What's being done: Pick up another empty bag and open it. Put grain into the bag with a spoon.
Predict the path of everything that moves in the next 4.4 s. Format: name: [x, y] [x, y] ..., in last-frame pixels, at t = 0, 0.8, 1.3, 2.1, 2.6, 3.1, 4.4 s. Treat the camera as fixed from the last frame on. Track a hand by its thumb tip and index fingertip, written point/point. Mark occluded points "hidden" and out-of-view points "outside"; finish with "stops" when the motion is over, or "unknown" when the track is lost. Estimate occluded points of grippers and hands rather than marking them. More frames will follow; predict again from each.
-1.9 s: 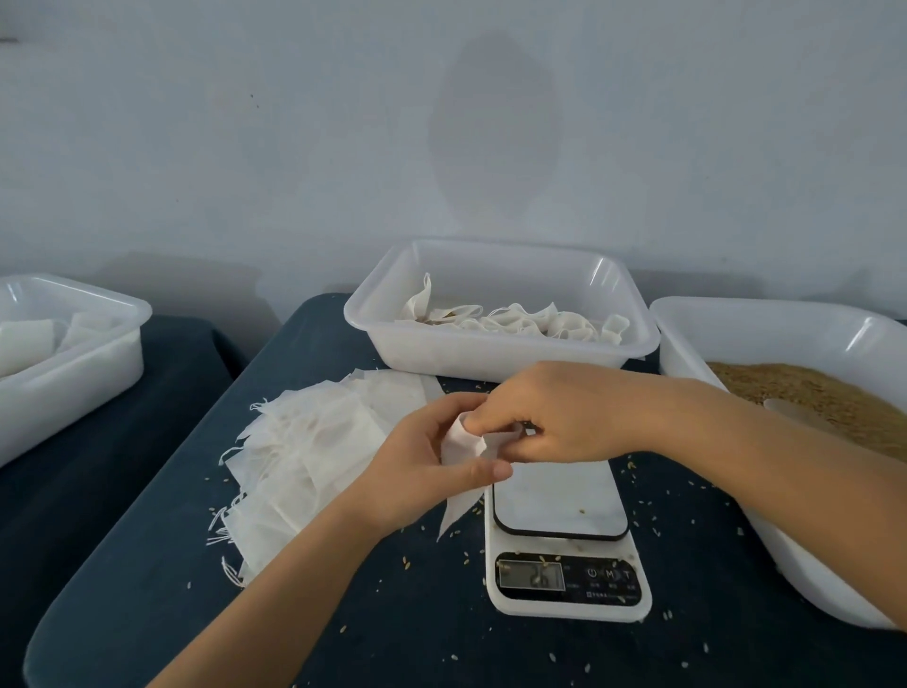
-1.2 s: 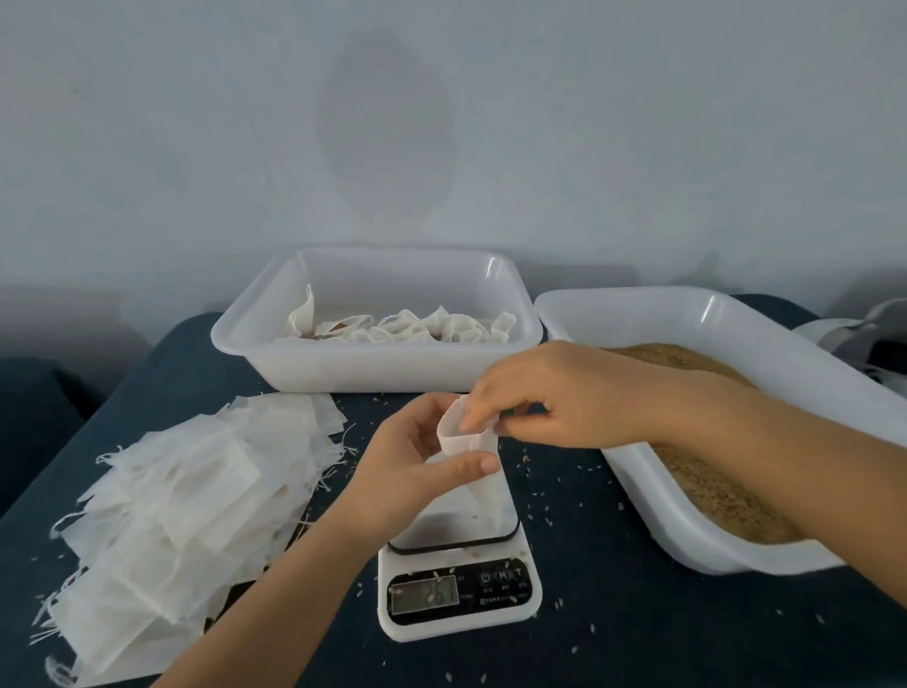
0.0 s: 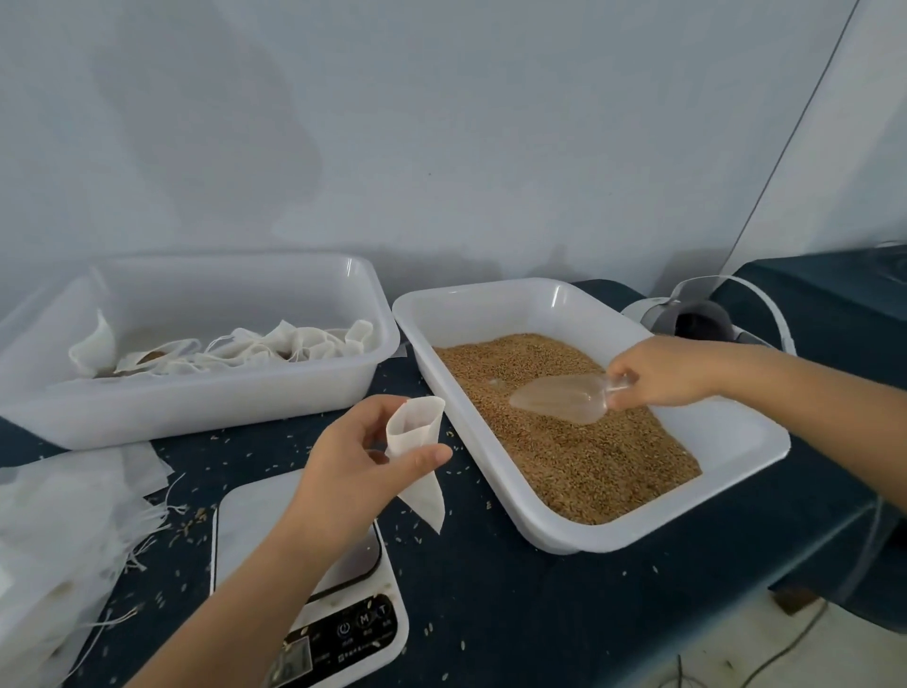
clear plastic scoop: [574, 397] [498, 399] [513, 381] [563, 415] [541, 375] [515, 400] [514, 394]
left hand: [451, 453]/[432, 408] [435, 451]/[416, 416] [445, 434]/[420, 402] [453, 434]/[428, 405] [457, 428]/[428, 403] [469, 437]/[448, 404] [478, 449]/[455, 417]
right hand: [601, 398]/[619, 400] [511, 410]/[520, 413] [543, 399]/[545, 396] [595, 425]/[600, 425] [598, 394]/[572, 383] [575, 405]/[546, 400] [548, 366]/[559, 357]

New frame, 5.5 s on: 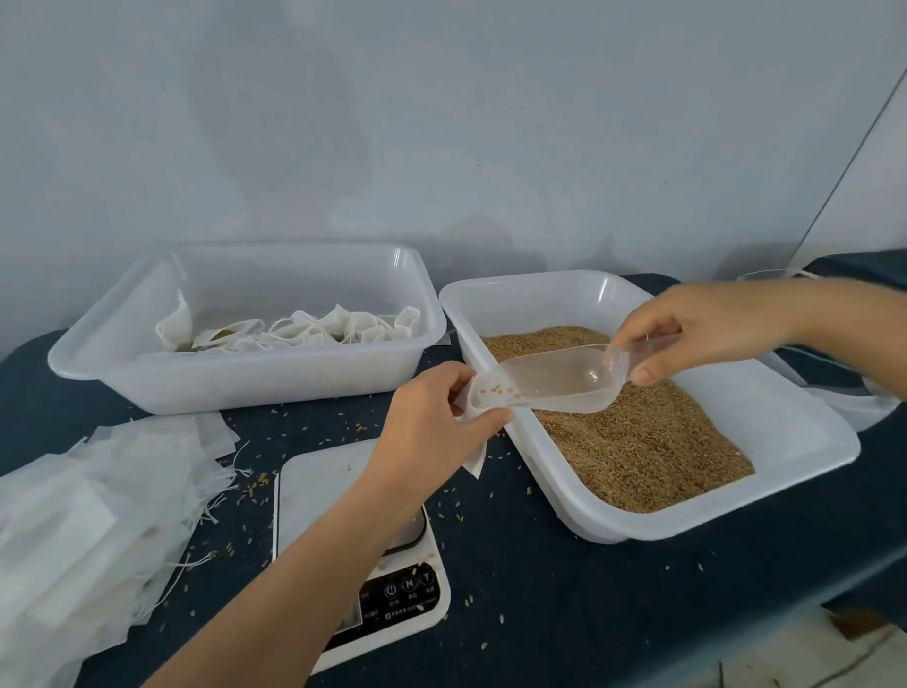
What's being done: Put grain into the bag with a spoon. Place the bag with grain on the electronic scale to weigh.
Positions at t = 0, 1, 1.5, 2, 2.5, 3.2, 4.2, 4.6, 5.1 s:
white drawstring filter bag: [473, 433] [426, 391] [340, 414] [328, 412] [317, 429] [336, 469] [338, 480] stops
clear plastic scoop: [567, 380] [608, 397] stops
left hand: [513, 411]/[494, 389] [454, 359]/[422, 355] [377, 399]/[330, 355] [324, 407]/[295, 366] [329, 420]/[327, 418] [324, 454]/[324, 447] [272, 459]/[262, 436] [229, 530]/[227, 540] [248, 528]/[246, 533]
right hand: [634, 383]/[601, 377] [429, 326]/[458, 331] [314, 390]/[322, 382] [304, 373]/[320, 383] [289, 388]/[290, 335] [344, 456]/[346, 448] [376, 440]/[370, 404] [407, 493]/[411, 518] [426, 487]/[427, 513]

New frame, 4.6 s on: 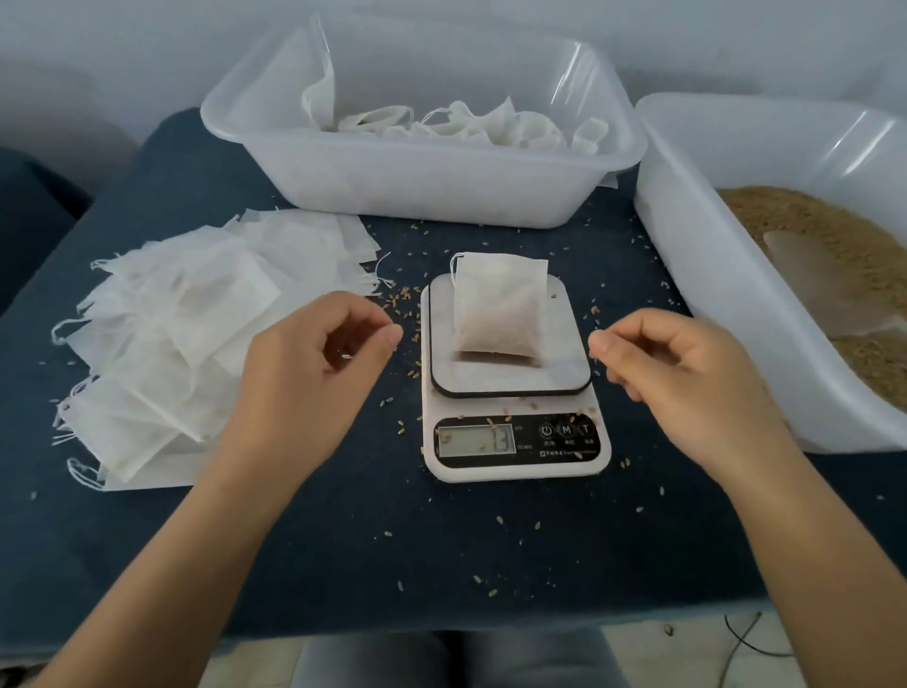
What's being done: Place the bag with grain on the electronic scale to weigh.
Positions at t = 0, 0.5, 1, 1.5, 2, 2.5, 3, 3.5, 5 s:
white drawstring filter bag: [499, 306] [499, 306] [499, 306] [499, 306] [499, 306] [499, 306] [499, 306] [499, 306] [486, 256]
left hand: [394, 328]/[396, 336] [412, 331]/[411, 335] [414, 339]/[411, 339] [415, 341]/[416, 344] [415, 342]/[413, 341] [412, 347]/[410, 365] [409, 350]/[408, 368] [406, 348]/[408, 355] [500, 249]/[476, 199]
right hand: [591, 335]/[593, 363] [608, 335]/[603, 363] [602, 337]/[598, 364] [603, 335]/[592, 363] [591, 344]/[589, 371] [592, 359]/[593, 391] [586, 336]/[573, 328] [492, 243]/[490, 227] [465, 226]/[463, 212]

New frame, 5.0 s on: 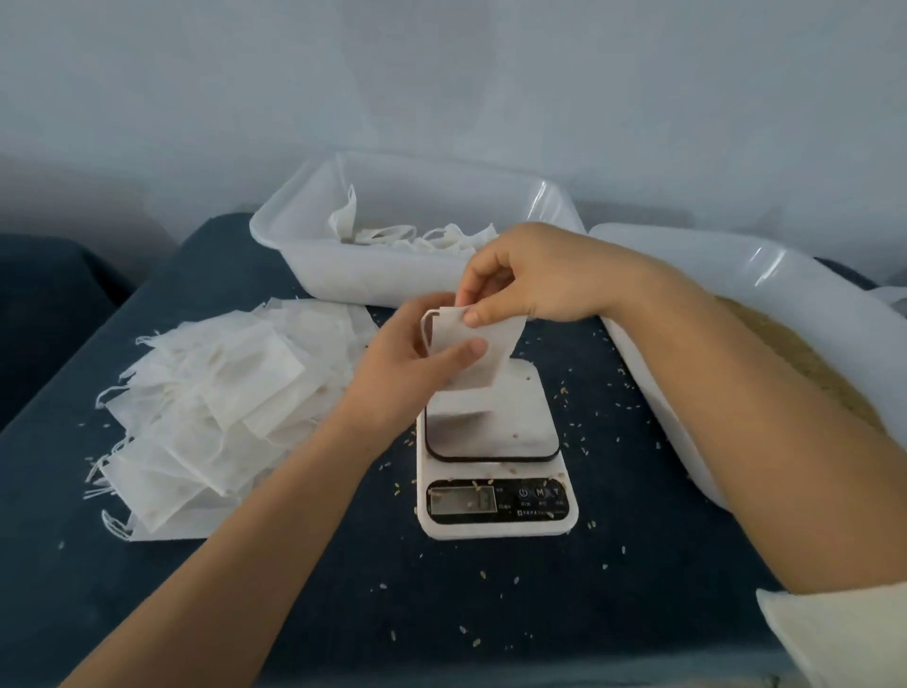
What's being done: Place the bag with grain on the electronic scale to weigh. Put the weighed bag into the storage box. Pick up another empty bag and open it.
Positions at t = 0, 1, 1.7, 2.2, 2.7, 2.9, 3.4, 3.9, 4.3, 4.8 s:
white drawstring filter bag: [473, 345] [447, 146] [440, 247] hidden hidden hidden hidden hidden hidden hidden
white drawstring filter bag: [244, 374] [244, 374] [244, 374] [244, 374] [244, 374] [243, 376] [256, 358] [283, 367] [324, 376] [331, 373]
left hand: [484, 340]/[466, 303] [416, 239]/[423, 240] [351, 277]/[357, 276] [292, 376]/[285, 340] [224, 379]/[242, 361] [224, 372]/[244, 375] [243, 404]/[247, 370] [243, 316]/[227, 307] [282, 327]/[271, 311] [298, 316]/[282, 315]
right hand: [458, 323]/[457, 313] [451, 111]/[444, 110] [437, 224]/[429, 229] [326, 268]/[312, 268] [249, 389]/[257, 342] [216, 375]/[242, 327] [265, 352]/[264, 298] [287, 355]/[263, 290] [333, 352]/[319, 299] [326, 356]/[321, 348]

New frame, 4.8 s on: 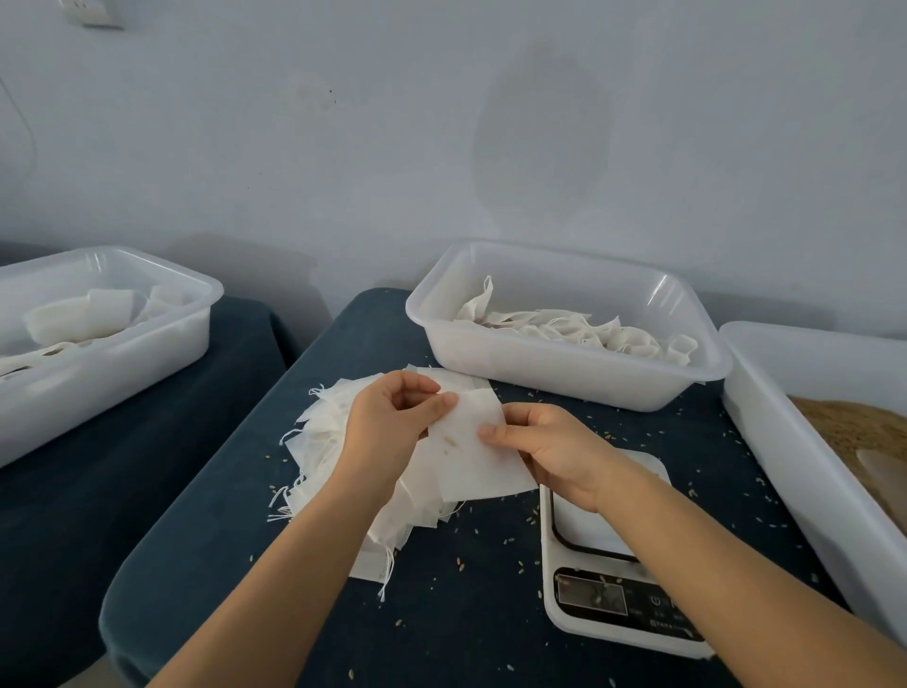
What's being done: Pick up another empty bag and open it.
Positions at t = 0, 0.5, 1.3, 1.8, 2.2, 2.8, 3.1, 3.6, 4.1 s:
white drawstring filter bag: [475, 447] [475, 464] [540, 462] [531, 478] [537, 473] [580, 465] [602, 469] [680, 477] [744, 496]
clear plastic scoop: [889, 482] [889, 482] [889, 482] [889, 482] [889, 482] [889, 482] [889, 482] [889, 482] outside
left hand: [453, 392]/[440, 390] [480, 408]/[484, 409] [521, 449]/[527, 445] [521, 436]/[526, 436] [573, 484]/[541, 440] [609, 465]/[607, 417] [637, 454]/[622, 426] [704, 490]/[681, 435] [761, 504]/[739, 448]
right hand: [474, 431]/[465, 422] [474, 423]/[482, 413] [525, 414]/[505, 410] [543, 451]/[539, 443] [559, 460]/[561, 454] [595, 445]/[591, 452] [617, 441]/[598, 438] outside outside

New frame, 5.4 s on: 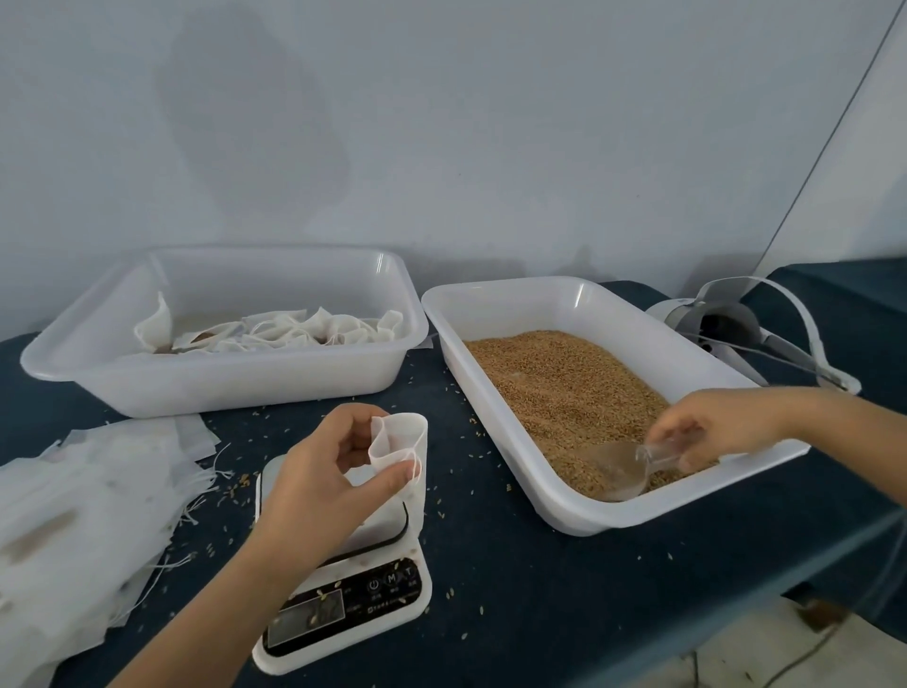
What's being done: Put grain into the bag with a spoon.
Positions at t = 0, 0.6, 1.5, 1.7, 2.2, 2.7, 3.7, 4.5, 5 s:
white drawstring filter bag: [404, 465] [422, 463] [426, 468] [434, 464] [467, 448] [450, 444] [367, 447] stops
clear plastic scoop: [618, 467] [631, 451] [640, 434] [637, 421] [602, 388] [541, 388] [425, 389] [420, 386] [409, 385]
left hand: [414, 468]/[391, 424] [433, 467]/[416, 425] [438, 467]/[419, 427] [447, 462]/[429, 422] [487, 433]/[461, 397] [476, 432]/[453, 399] [400, 433]/[371, 394] stops
right hand: [675, 471]/[642, 455] [705, 456]/[672, 441] [715, 448]/[684, 429] [712, 441]/[679, 416] [676, 408]/[641, 386] [619, 398]/[581, 377] [531, 378]/[498, 359] [524, 363]/[491, 347] [513, 352]/[481, 340]

